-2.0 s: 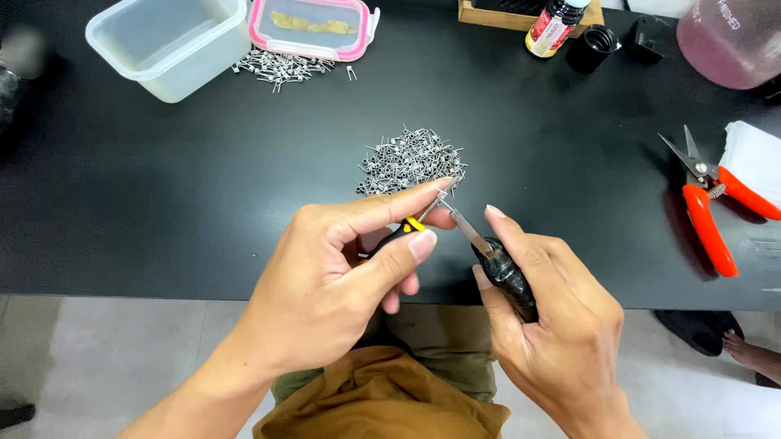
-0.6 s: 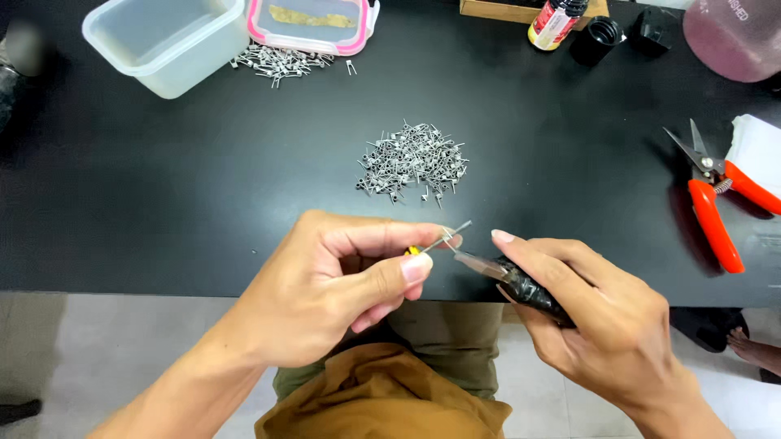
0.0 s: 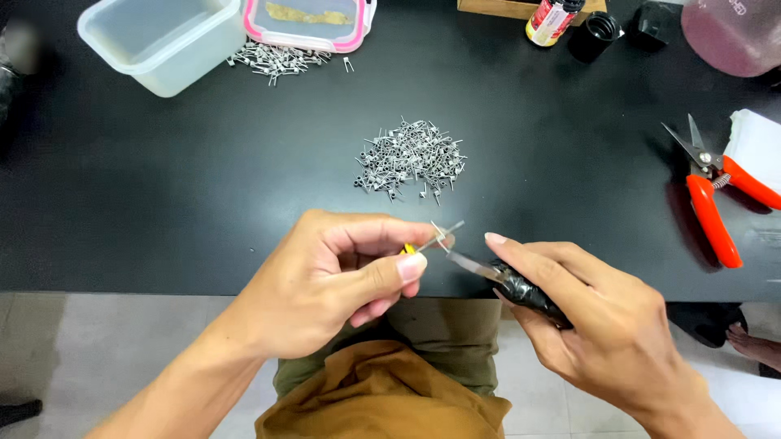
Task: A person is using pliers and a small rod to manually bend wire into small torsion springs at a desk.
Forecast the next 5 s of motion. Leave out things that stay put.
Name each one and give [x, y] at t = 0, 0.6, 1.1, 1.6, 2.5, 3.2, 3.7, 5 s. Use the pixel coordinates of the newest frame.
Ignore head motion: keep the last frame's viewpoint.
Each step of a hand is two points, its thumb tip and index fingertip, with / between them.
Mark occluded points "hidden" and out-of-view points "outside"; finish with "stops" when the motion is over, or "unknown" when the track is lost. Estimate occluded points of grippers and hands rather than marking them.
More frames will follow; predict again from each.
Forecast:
pliers with black taped handles: [512, 284] [511, 282] [510, 284] [514, 297] [550, 333] [525, 344] [524, 342] [534, 351]
small black and yellow screwdriver rod: [408, 250] [387, 262] [381, 265] [381, 262] hidden hidden hidden hidden
small wire torsion spring: [441, 234] [426, 244] [423, 242] [426, 244] [411, 308] [425, 328] [424, 325] [427, 338]
left hand: [419, 265]/[443, 246] [415, 267]/[421, 258] [413, 247]/[418, 258] [412, 249]/[422, 257] [411, 310]/[407, 298] [425, 313]/[421, 313] [420, 302]/[422, 309] [422, 314]/[416, 324]
right hand: [509, 283]/[495, 243] [519, 295]/[492, 244] [522, 290]/[494, 246] [516, 306]/[494, 256] [533, 312]/[504, 276] [521, 297]/[475, 287] [536, 311]/[473, 286] [534, 334]/[482, 293]

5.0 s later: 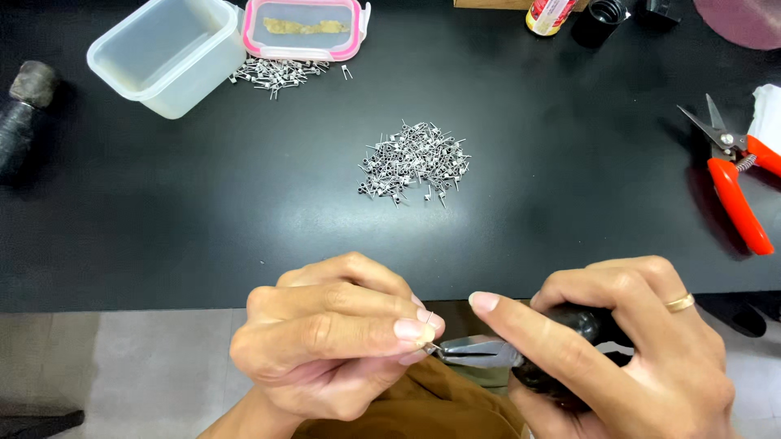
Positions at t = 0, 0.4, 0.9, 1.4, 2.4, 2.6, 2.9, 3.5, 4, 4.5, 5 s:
pliers with black taped handles: [543, 356] [540, 354] [539, 357] [549, 347] [548, 345] [547, 348] [564, 331] [532, 277] [532, 294] [440, 347] [440, 343]
small black and yellow screwdriver rod: hidden hidden hidden hidden hidden hidden hidden [421, 308] [397, 283] [387, 255] [390, 258]
small wire torsion spring: [430, 348] [425, 347] [428, 355] [430, 350] [431, 350] [431, 351] [424, 352] [468, 299] [440, 285] [423, 257] [427, 257]
left hand: [423, 323]/[415, 335] [419, 321]/[410, 332] [425, 348]/[417, 345] [435, 341]/[424, 335] [431, 341]/[423, 337] [432, 342]/[423, 339] [429, 341]/[417, 339] [430, 331]/[472, 302] [413, 306]/[444, 287] [406, 273]/[424, 259] [411, 274]/[426, 257]
right hand: [543, 338]/[486, 298] [553, 333]/[482, 296] [537, 345]/[469, 317] [546, 316]/[485, 299] [550, 320]/[487, 299] [556, 321]/[487, 304] [544, 308]/[499, 289] [484, 279]/[493, 264] [489, 313]/[497, 274] [432, 342]/[396, 315] [433, 335]/[399, 321]

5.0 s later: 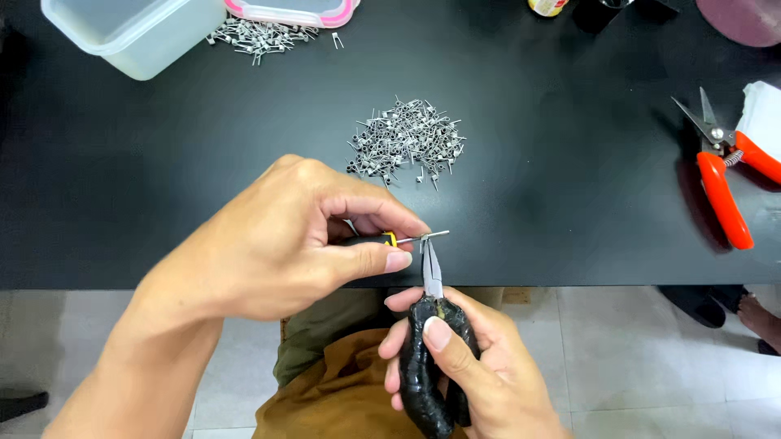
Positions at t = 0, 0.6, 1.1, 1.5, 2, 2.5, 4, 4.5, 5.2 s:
pliers with black taped handles: [434, 329] [436, 328] [459, 353] [509, 293] [518, 286] [610, 245] [616, 218] stops
small black and yellow screwdriver rod: [387, 240] [396, 237] [386, 242] [407, 270] [388, 269] [278, 219] [368, 210] [391, 232] [428, 264]
small wire torsion spring: [425, 240] [434, 235] [425, 239] [448, 269] [429, 271] [340, 212] hidden hidden hidden
small wire torsion spring: hidden hidden hidden hidden hidden hidden [425, 175] [442, 202] [472, 248]
left hand: [409, 257]/[424, 240] [416, 254]/[435, 236] [410, 264]/[427, 242] [431, 289]/[452, 280] [407, 291]/[429, 276] [292, 239]/[330, 172] [379, 222]/[401, 215] [407, 250]/[425, 235] [445, 282]/[466, 275]
right hand: [428, 321]/[391, 306] [429, 323]/[391, 298] [450, 355]/[409, 315] [506, 291]/[474, 267] [486, 282]/[490, 256] [586, 241]/[579, 217] [439, 176]/[445, 180] [477, 194]/[477, 204] [474, 248]/[471, 252]

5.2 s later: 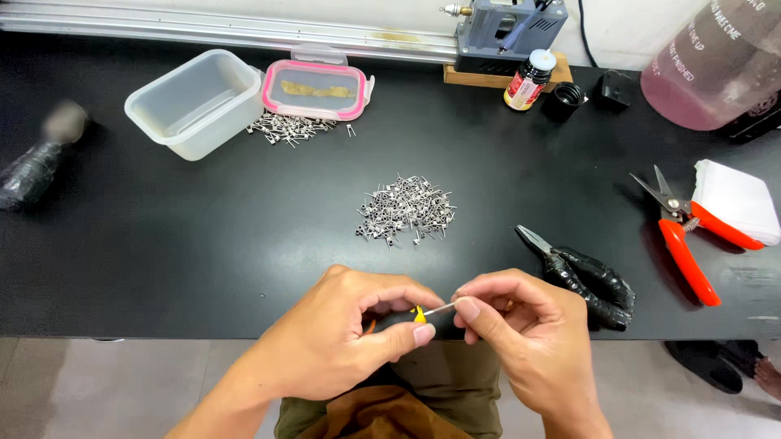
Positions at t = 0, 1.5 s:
pliers with black taped handles: [576, 278] [479, 297]
small black and yellow screwdriver rod: [417, 316] [401, 272]
small wire torsion spring: [456, 302] [426, 243]
left hand: [432, 331]/[450, 326] [412, 285]/[433, 231]
right hand: [458, 302]/[456, 306] [475, 300]/[470, 254]

